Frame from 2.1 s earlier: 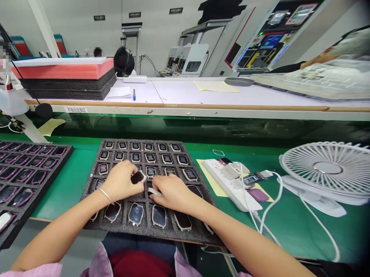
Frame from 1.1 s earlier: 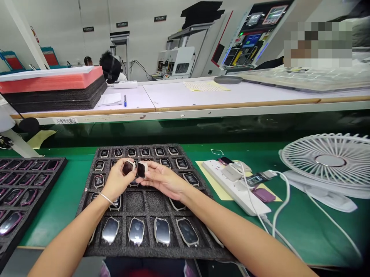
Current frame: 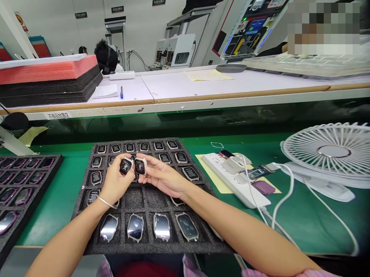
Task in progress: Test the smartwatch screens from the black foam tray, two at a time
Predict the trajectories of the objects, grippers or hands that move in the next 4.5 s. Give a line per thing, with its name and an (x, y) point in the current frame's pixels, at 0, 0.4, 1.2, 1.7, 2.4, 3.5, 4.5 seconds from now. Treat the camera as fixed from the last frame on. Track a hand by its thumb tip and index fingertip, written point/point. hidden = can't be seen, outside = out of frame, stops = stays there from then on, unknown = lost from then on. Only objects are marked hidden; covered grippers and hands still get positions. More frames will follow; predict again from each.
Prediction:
smartwatch with pale case: (125, 165) (125, 166) (126, 166) (126, 166) (126, 167) (132, 165) (133, 166)
smartwatch with pale case: (140, 165) (141, 166) (142, 165) (142, 165) (143, 165) (147, 163) (147, 164)
left hand: (133, 168)/(131, 157) (132, 170)/(131, 157) (133, 170)/(132, 157) (133, 170)/(131, 157) (133, 170)/(131, 157) (131, 159)/(131, 154) (136, 168)/(133, 159)
right hand: (146, 169)/(136, 156) (146, 168)/(137, 156) (148, 167)/(139, 156) (148, 167)/(139, 156) (148, 167)/(139, 156) (147, 160)/(143, 154) (145, 169)/(143, 157)

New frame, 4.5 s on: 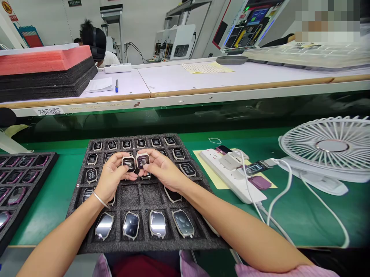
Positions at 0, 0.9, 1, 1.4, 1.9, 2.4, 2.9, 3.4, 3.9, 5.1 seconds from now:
smartwatch with pale case: (128, 163) (131, 166) (131, 166) (131, 166) (130, 165) (129, 164) (161, 262) (134, 258) (118, 139) (64, 128)
smartwatch with pale case: (143, 161) (145, 163) (146, 162) (145, 163) (144, 162) (144, 161) (142, 173) (191, 247) (160, 134) (215, 97)
right hand: (141, 167)/(138, 154) (142, 159)/(140, 156) (143, 157)/(140, 156) (141, 164)/(140, 156) (142, 166)/(140, 155) (142, 167)/(139, 154) (143, 190)/(135, 160) (178, 267)/(190, 228) (151, 145)/(160, 127) (252, 115)/(206, 73)

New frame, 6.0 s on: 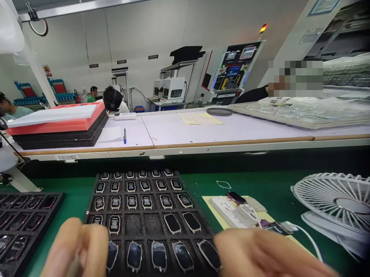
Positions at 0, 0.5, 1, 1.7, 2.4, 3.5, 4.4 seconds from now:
smartwatch with pale case: hidden hidden hidden (130, 174) (136, 177) (124, 136) (123, 114)
smartwatch with pale case: hidden hidden hidden (148, 177) (151, 179) (144, 133) (150, 112)

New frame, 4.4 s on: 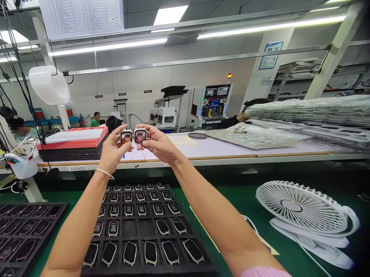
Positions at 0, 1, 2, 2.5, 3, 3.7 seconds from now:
smartwatch with pale case: (126, 137) (128, 178) (130, 180) (128, 182) (127, 184) (132, 222)
smartwatch with pale case: (140, 136) (139, 176) (140, 178) hidden hidden (147, 218)
left hand: (133, 143)/(127, 126) (131, 178)/(129, 168) (131, 181)/(131, 170) unknown
right hand: (142, 144)/(136, 128) (138, 179)/(136, 170) (140, 183)/(137, 172) unknown

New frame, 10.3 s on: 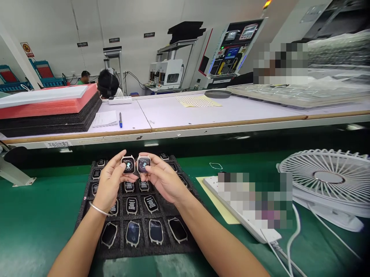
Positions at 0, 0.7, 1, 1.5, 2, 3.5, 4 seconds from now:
left hand: (127, 161)/(125, 151) (132, 169)/(129, 159) (132, 169)/(130, 160) (135, 173)/(131, 159) (131, 168)/(132, 161) (134, 170)/(132, 161) (134, 170)/(131, 158)
right hand: (144, 166)/(139, 156) (142, 168)/(138, 158) (142, 172)/(138, 158) (142, 175)/(139, 156) (143, 166)/(141, 159) (143, 170)/(140, 159) (143, 172)/(140, 158)

